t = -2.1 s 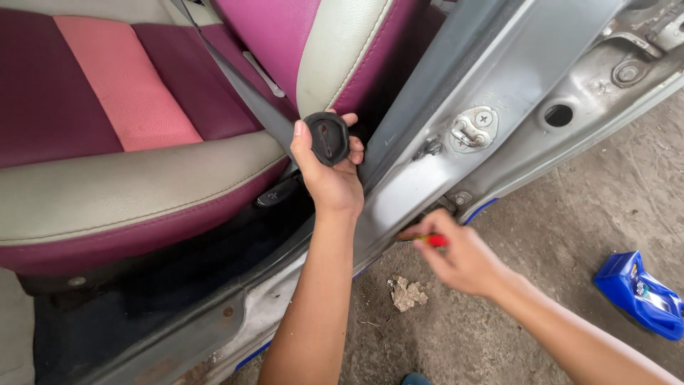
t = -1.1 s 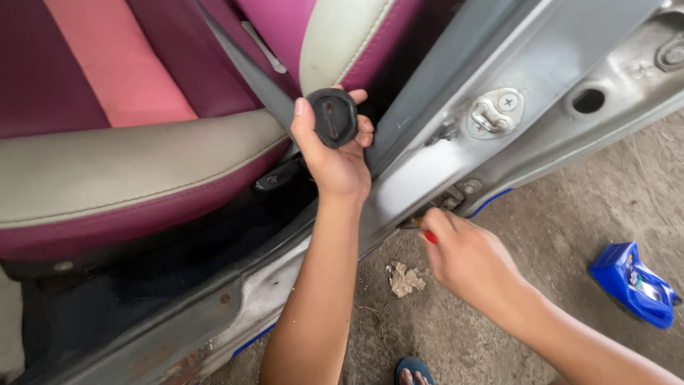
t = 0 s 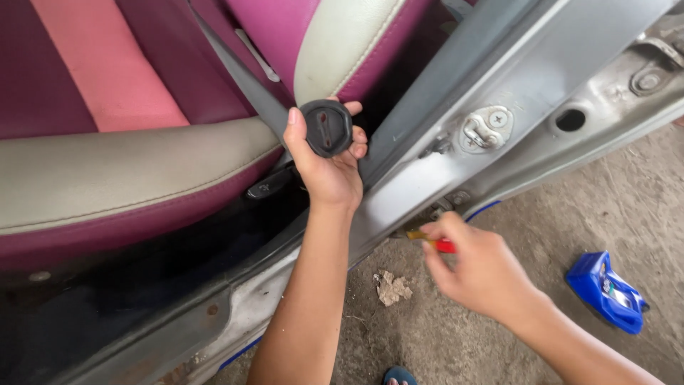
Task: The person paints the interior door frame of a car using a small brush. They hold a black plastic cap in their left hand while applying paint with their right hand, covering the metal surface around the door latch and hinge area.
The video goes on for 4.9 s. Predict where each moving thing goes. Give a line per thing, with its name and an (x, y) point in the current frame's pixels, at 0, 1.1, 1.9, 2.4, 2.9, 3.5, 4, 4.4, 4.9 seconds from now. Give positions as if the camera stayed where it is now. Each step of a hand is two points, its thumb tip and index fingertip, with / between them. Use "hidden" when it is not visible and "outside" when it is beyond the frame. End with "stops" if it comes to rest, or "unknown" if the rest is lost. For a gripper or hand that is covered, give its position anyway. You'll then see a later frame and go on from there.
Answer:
yellow paintbrush with red handle tip: (425, 238) (423, 239) (406, 244) (421, 234) (416, 234) (411, 238) (417, 236) (413, 239) (409, 238)
right hand: (426, 252)/(436, 247) (423, 249)/(429, 239) (406, 248)/(408, 246) (426, 241)/(428, 239) (422, 242)/(424, 235) (415, 248)/(419, 242) (420, 248)/(423, 242) (413, 248)/(417, 241) (416, 247)/(416, 241)

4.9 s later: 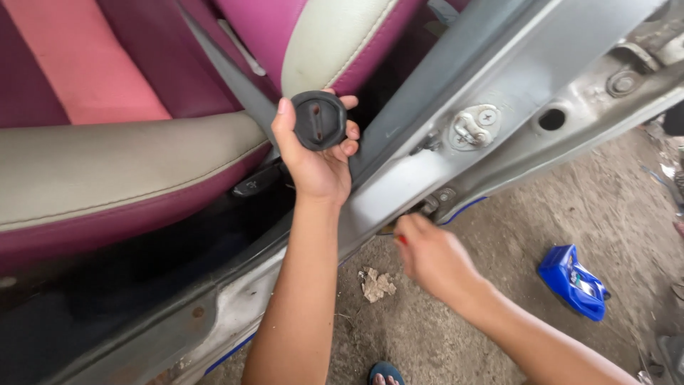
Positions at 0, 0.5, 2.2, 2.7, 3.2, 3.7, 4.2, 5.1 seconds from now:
black plastic cap: (318, 120) (318, 119) (325, 111) (314, 112) (313, 111) (315, 108) (313, 106) (331, 106)
yellow paintbrush with red handle tip: (397, 234) (401, 235) hidden hidden (511, 235) (465, 193) (411, 213) (560, 216)
left hand: (279, 101)/(332, 92) (281, 101)/(333, 92) (293, 99)/(340, 86) (285, 104)/(330, 88) (282, 102)/(329, 86) (286, 99)/(331, 85) (280, 97)/(329, 84) (298, 88)/(349, 82)

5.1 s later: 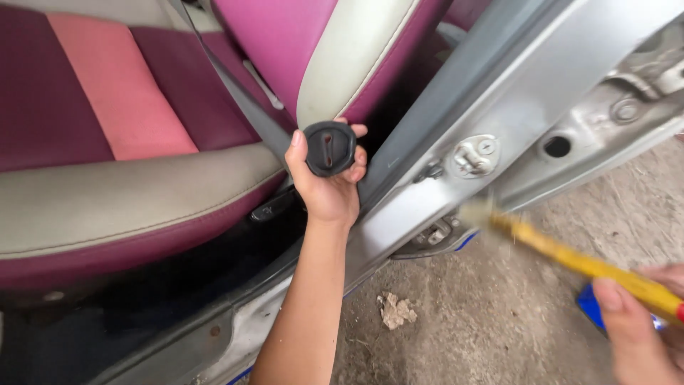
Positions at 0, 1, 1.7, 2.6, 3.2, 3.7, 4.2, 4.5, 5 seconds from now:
yellow paintbrush with red handle tip: (566, 255) (495, 239) (495, 235) (415, 260) (419, 224) (417, 222) (409, 222) (438, 232) (529, 247)
left hand: (296, 134)/(345, 126) (300, 149)/(350, 140) (291, 147)/(344, 136) (297, 141)/(348, 132) (288, 141)/(341, 129) (293, 140)/(344, 131) (290, 144)/(343, 133) (292, 146)/(345, 135) (298, 151)/(345, 141)
right hand: (598, 286)/(619, 290) (508, 269)/(501, 265) (508, 248)/(497, 253) (431, 233)/(443, 175) (438, 196)/(435, 179) (446, 187)/(435, 180) (434, 180)/(429, 179) (448, 204)/(439, 204) (532, 274)/(531, 263)

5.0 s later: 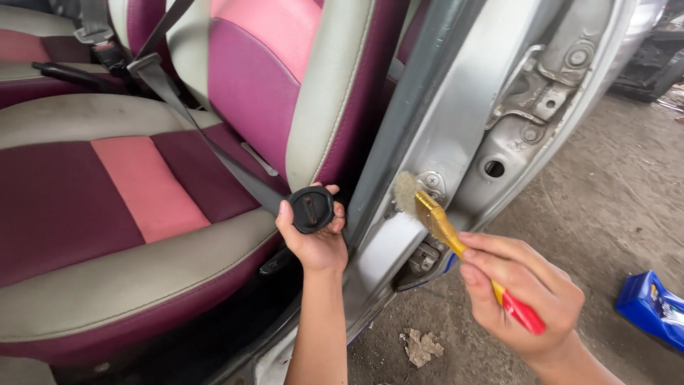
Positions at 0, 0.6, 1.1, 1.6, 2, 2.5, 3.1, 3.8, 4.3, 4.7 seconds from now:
black plastic cap: (310, 209) (311, 208) (308, 209) (311, 209) (319, 205) (318, 209) (330, 202) (347, 191) (352, 183) (332, 220)
yellow paintbrush with red handle tip: (457, 246) (427, 273) (434, 282) (415, 268) (389, 288) (398, 281) (366, 310) (356, 299) outside (291, 372)
left hand: (283, 204)/(321, 190) (285, 204)/(321, 189) (284, 203)/(319, 188) (285, 203)/(322, 188) (296, 195)/(330, 183) (292, 202)/(331, 183) (312, 194)/(343, 178) (359, 186)/(358, 172) (370, 179)/(364, 170) (341, 223)/(342, 185)
right hand: (464, 267)/(463, 259) (423, 277)/(424, 283) (437, 277)/(439, 304) (412, 295)/(416, 295) (377, 311)/(391, 310) (385, 301)/(399, 307) (352, 318)/(372, 328) (338, 305)/(358, 312) outside outside

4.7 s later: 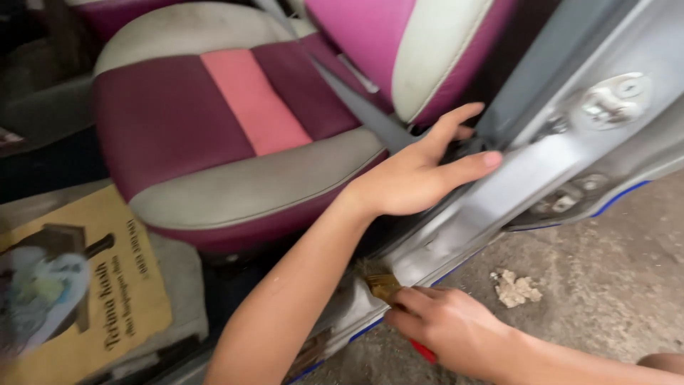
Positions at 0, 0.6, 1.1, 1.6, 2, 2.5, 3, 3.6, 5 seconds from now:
black plastic cap: (470, 150) (478, 169) (494, 143) (501, 123) (505, 116) (505, 116) (508, 123) (481, 107) hidden
yellow paintbrush with red handle tip: (395, 302) (365, 324) (392, 293) (460, 246) (562, 219) (583, 214) (601, 215) outside (605, 210)
left hand: (496, 154)/(483, 104) (504, 188)/(483, 106) (527, 158)/(488, 91) (531, 127)/(507, 65) (533, 115)/(514, 51) (532, 110)/(516, 51) (569, 125)/(511, 50) (510, 93)/(508, 79) (491, 88)/(481, 126)
right hand: (402, 329)/(390, 322) (378, 353)/(382, 351) (402, 310)/(396, 308) (470, 266)/(462, 263) (539, 225)/(539, 225) (563, 216)/(554, 217) (576, 211)/(568, 224) outside (601, 239)/(608, 230)

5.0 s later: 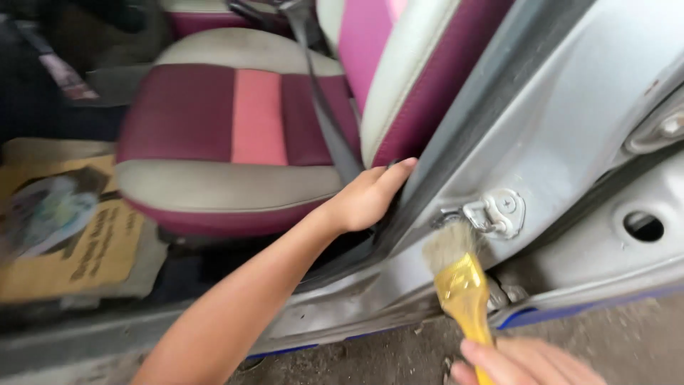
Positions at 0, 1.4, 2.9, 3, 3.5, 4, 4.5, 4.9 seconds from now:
black plastic cap: hidden (326, 242) (368, 206) (368, 206) (370, 232) (378, 212) (372, 224) (380, 263)
yellow paintbrush with red handle tip: (470, 310) outside (486, 351) (480, 347) (479, 299) (502, 305) (478, 296) (469, 296)
left hand: (411, 155)/(405, 189) (339, 257)/(354, 212) (353, 194)/(369, 192) (351, 198)/(362, 200) (363, 229)/(362, 239) (380, 270)/(367, 204) (367, 279)/(376, 213) (357, 255)/(380, 254)
right hand: (456, 339)/(463, 331) outside (451, 372)/(476, 353) (442, 373)/(474, 350) (446, 317)/(477, 291) (458, 320)/(495, 295) (435, 314)/(478, 293) (424, 310)/(465, 283)

